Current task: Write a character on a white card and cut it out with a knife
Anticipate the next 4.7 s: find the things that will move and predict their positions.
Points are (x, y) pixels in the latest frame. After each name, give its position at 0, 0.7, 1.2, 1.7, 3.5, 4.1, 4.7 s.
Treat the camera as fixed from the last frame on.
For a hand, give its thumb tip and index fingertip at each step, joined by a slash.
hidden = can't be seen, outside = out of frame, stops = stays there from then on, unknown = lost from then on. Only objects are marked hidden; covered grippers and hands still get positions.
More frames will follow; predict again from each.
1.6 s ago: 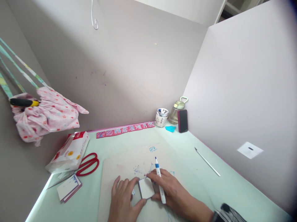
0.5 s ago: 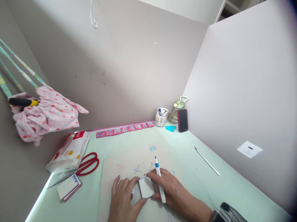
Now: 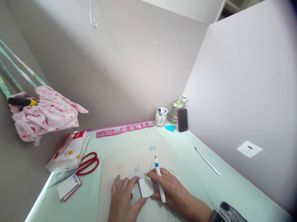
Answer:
small square white card: (146, 187) (150, 182) (152, 178) (150, 169) hidden (135, 154) (150, 173)
white marker with blue band: (160, 179) (163, 175) (163, 170) (161, 163) (159, 152) (165, 154) (165, 166)
white marker cap: (133, 192) (130, 189) hidden hidden hidden (123, 163) hidden
left hand: (140, 194)/(139, 179) (139, 189)/(135, 178) (135, 186)/(139, 183) (147, 178)/(146, 165) unknown
right hand: (153, 195)/(146, 176) (157, 189)/(150, 172) (159, 185)/(151, 168) (156, 176)/(150, 160) (157, 149)/(152, 151) (165, 150)/(159, 151) (158, 164)/(159, 166)

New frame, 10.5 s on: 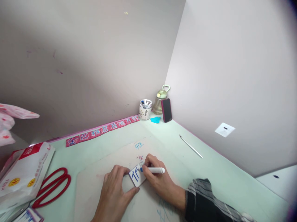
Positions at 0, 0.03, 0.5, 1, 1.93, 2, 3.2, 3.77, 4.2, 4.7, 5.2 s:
white marker with blue band: (152, 170) (152, 170) (152, 170) (152, 170) (152, 171) (153, 171) (155, 175) (154, 174) (155, 162) (158, 160) (157, 160)
left hand: (131, 185)/(130, 177) (131, 185)/(130, 177) (132, 185)/(130, 177) (132, 185)/(130, 177) (132, 185)/(131, 177) (132, 185)/(131, 177) (132, 185)/(130, 177) (131, 185)/(131, 177) (131, 184)/(132, 173) (131, 183)/(133, 167) (131, 183)/(133, 168)
right hand: (145, 167)/(148, 170) (145, 167)/(148, 170) (145, 167)/(148, 170) (145, 167)/(148, 170) (146, 167)/(147, 171) (146, 168)/(148, 172) (148, 171)/(151, 175) (147, 169)/(149, 174) (146, 160)/(145, 159) (149, 156)/(144, 156) (150, 157)/(145, 154)

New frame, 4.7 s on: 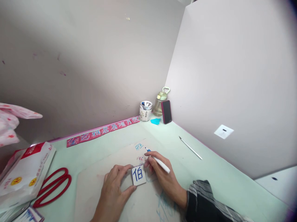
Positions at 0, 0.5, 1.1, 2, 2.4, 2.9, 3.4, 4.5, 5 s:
small square white card: (139, 175) (139, 175) (137, 174) (137, 173) (136, 172) (135, 170) stops
white marker with blue band: (158, 161) (157, 161) (157, 161) (148, 166) (147, 167) (149, 166) stops
left hand: (131, 184)/(133, 168) (131, 184)/(133, 168) (131, 183)/(132, 170) (131, 183)/(131, 169) (130, 181)/(130, 169) (128, 178)/(129, 165) stops
right hand: (150, 157)/(144, 157) (150, 158)/(145, 155) (149, 159)/(145, 155) (148, 174)/(139, 158) (150, 179)/(138, 161) (147, 177)/(139, 159) stops

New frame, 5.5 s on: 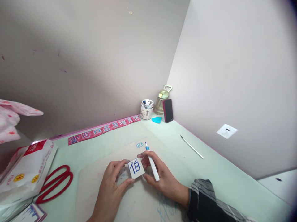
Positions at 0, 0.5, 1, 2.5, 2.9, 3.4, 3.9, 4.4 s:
small square white card: (136, 168) (147, 151) (146, 154) (139, 169) stops
white marker with blue band: (152, 162) (163, 151) (162, 155) (151, 179) (150, 175) (164, 140) (163, 146) (165, 143)
white marker cap: hidden (117, 176) (116, 174) (131, 181) (131, 180) (154, 130) (155, 138) (157, 135)
left hand: (130, 175)/(129, 163) (129, 172)/(124, 158) (120, 176)/(120, 158) (130, 181)/(134, 163) (131, 179)/(134, 162) (123, 167)/(120, 157) (124, 169)/(123, 160) (131, 178)/(129, 158)
right hand: (148, 176)/(141, 157) (152, 158)/(154, 145) (149, 162)/(151, 149) (142, 176)/(147, 182) (141, 175)/(144, 179) (167, 145)/(163, 143) (166, 146)/(162, 146) (167, 144)/(165, 146)

